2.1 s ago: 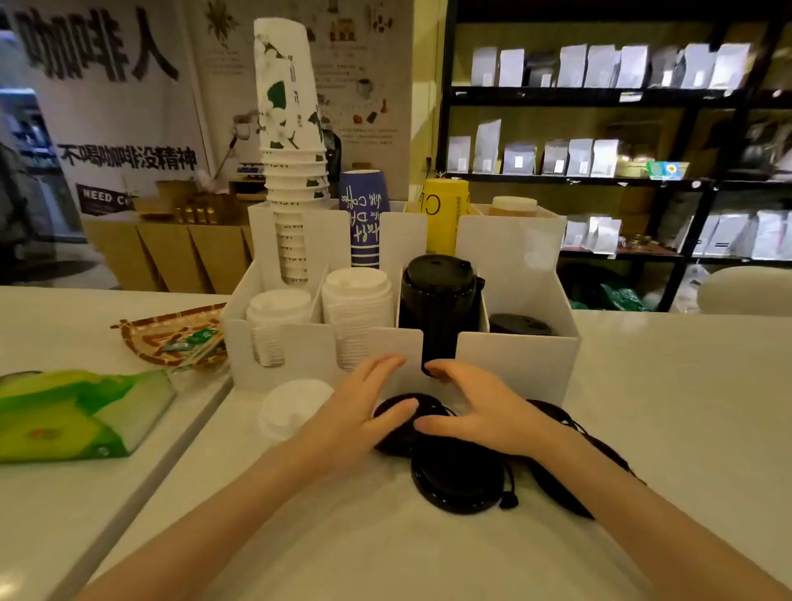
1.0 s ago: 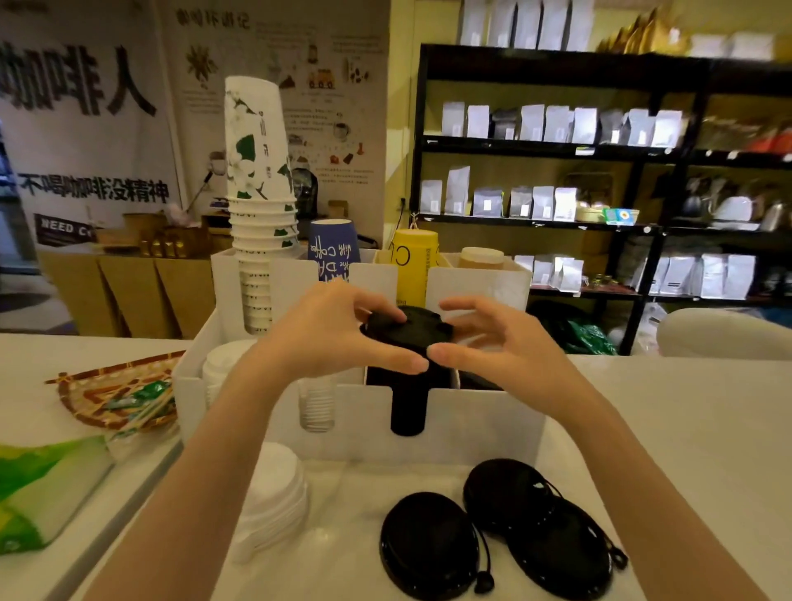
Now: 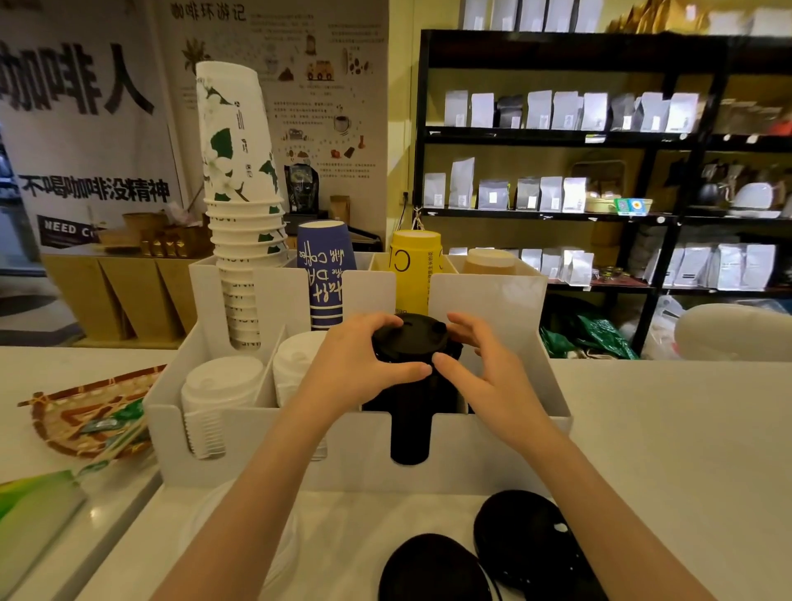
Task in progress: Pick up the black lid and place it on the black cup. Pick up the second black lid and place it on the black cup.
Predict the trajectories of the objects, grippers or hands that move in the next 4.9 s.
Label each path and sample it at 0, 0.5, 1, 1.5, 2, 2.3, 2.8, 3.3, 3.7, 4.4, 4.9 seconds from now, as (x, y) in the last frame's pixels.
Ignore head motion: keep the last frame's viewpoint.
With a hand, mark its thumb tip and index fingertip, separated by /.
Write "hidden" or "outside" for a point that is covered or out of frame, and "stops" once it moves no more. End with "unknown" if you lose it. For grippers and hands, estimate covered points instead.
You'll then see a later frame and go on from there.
black cup lid: (433, 575) (433, 575) (433, 575) (437, 577) (415, 544) (421, 450) (418, 316) (414, 331) stops
left hand: (430, 361)/(408, 311) (434, 366)/(408, 318) (426, 373)/(386, 306) outside/(442, 536) outside/(437, 527) (431, 523)/(439, 416) (432, 350)/(419, 292) (433, 356)/(408, 302) (428, 354)/(409, 304) (411, 343)/(410, 308) (427, 350)/(409, 301)
right hand: (432, 351)/(444, 305) (436, 371)/(458, 311) outside/(448, 511) outside/(449, 540) outside/(427, 538) (457, 521)/(440, 437) (456, 334)/(457, 300) (450, 340)/(448, 307) (440, 348)/(444, 308) (441, 352)/(442, 313) (438, 355)/(441, 311)

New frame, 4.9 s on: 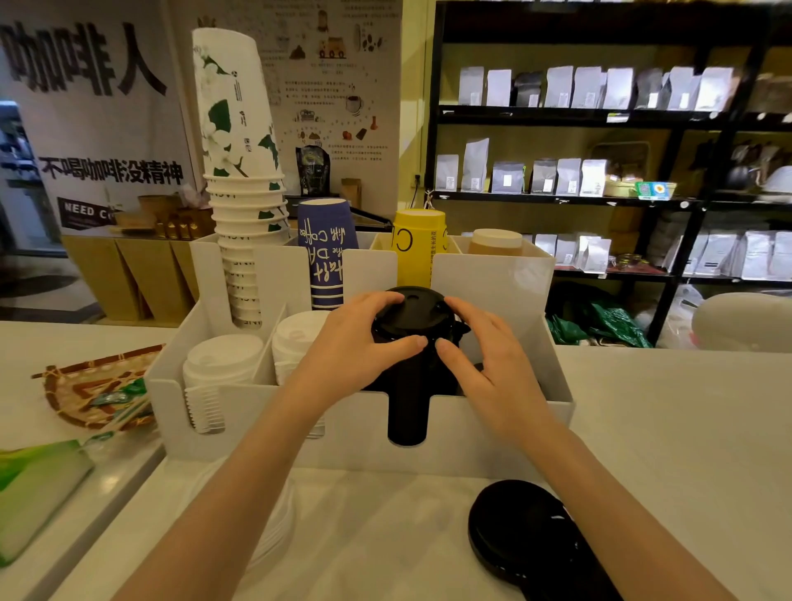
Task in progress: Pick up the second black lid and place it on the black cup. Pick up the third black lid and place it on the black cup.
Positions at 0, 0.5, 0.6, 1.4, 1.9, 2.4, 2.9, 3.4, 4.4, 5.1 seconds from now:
black cup lid: (517, 527) (517, 527) (517, 527) (517, 527) (517, 527) (531, 509) (486, 350) (410, 293) (412, 314) (414, 312)
left hand: (425, 331)/(409, 281) (442, 332)/(405, 287) (432, 333)/(407, 286) (438, 346)/(403, 291) (582, 545)/(564, 485) (545, 571)/(538, 486) (497, 401)/(484, 313) (436, 315)/(399, 261) (429, 338)/(401, 285) (475, 357)/(463, 301)
right hand: (436, 336)/(441, 291) (438, 335)/(448, 292) (438, 336)/(442, 297) (518, 480)/(522, 414) (531, 579)/(533, 509) (535, 571)/(537, 465) (507, 408)/(518, 319) (434, 322)/(448, 277) (427, 349)/(443, 298) (577, 550)/(597, 427)

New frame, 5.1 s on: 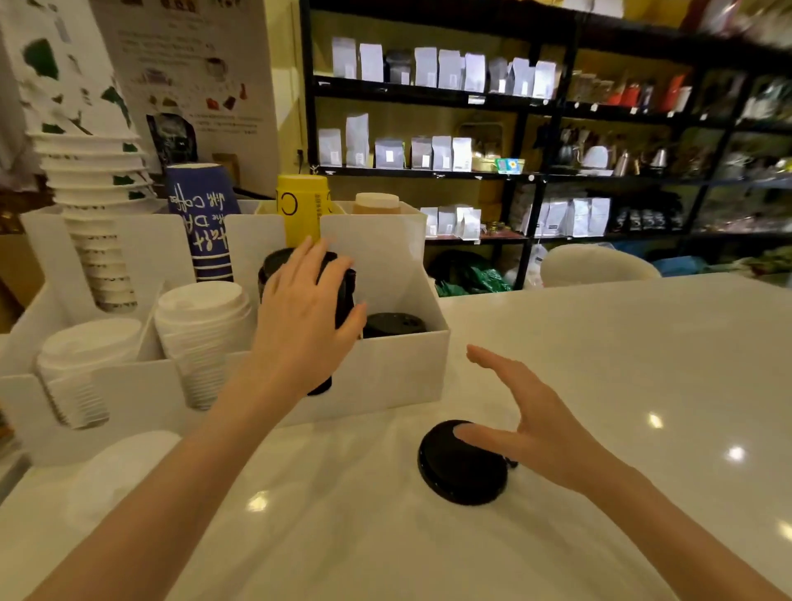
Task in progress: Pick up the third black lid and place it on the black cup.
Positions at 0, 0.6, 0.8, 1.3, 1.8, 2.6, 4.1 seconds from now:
black cup lid: (463, 461) (457, 454) (455, 448) (417, 336) (328, 248) (309, 264) (305, 266)
left hand: (364, 299)/(349, 252) (465, 496)/(458, 405) (463, 493)/(463, 416) (419, 371)/(416, 297) (314, 259)/(304, 208) (299, 269)/(284, 233) (310, 278)/(281, 237)
right hand: (453, 428)/(463, 339) (460, 495)/(461, 447) (462, 487)/(464, 432) (433, 373)/(429, 309) (325, 262)/(344, 216) (326, 270)/(334, 236) (324, 276)/(332, 241)

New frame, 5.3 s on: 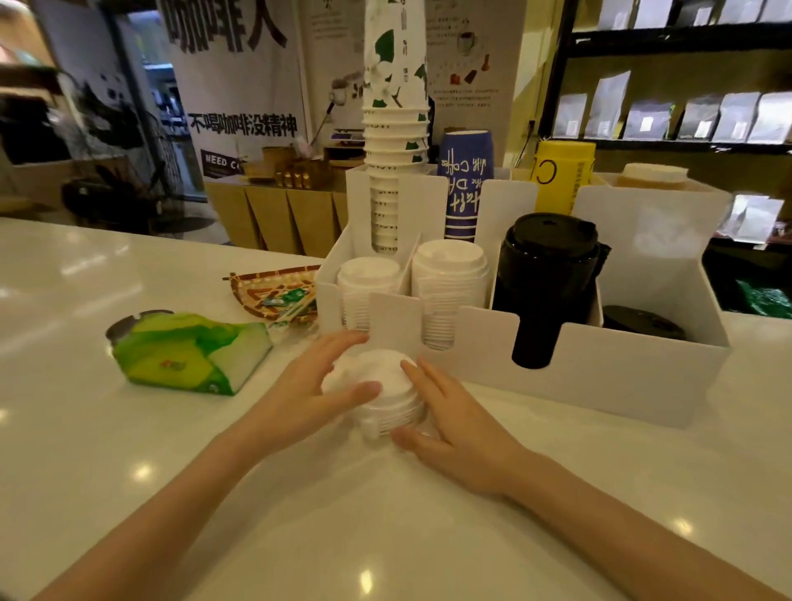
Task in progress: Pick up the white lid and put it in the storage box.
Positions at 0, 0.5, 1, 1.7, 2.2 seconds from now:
stack of white lids: (384, 390) (382, 394) (365, 252) stops
left hand: (389, 383)/(376, 329) (388, 437)/(377, 352) (365, 298)/(352, 234) (367, 280)/(354, 235) (371, 281)/(364, 240)
right hand: (391, 429)/(402, 354) (393, 427)/(395, 359) (393, 286)/(392, 229) (398, 253)/(382, 236) (391, 261)/(387, 250)

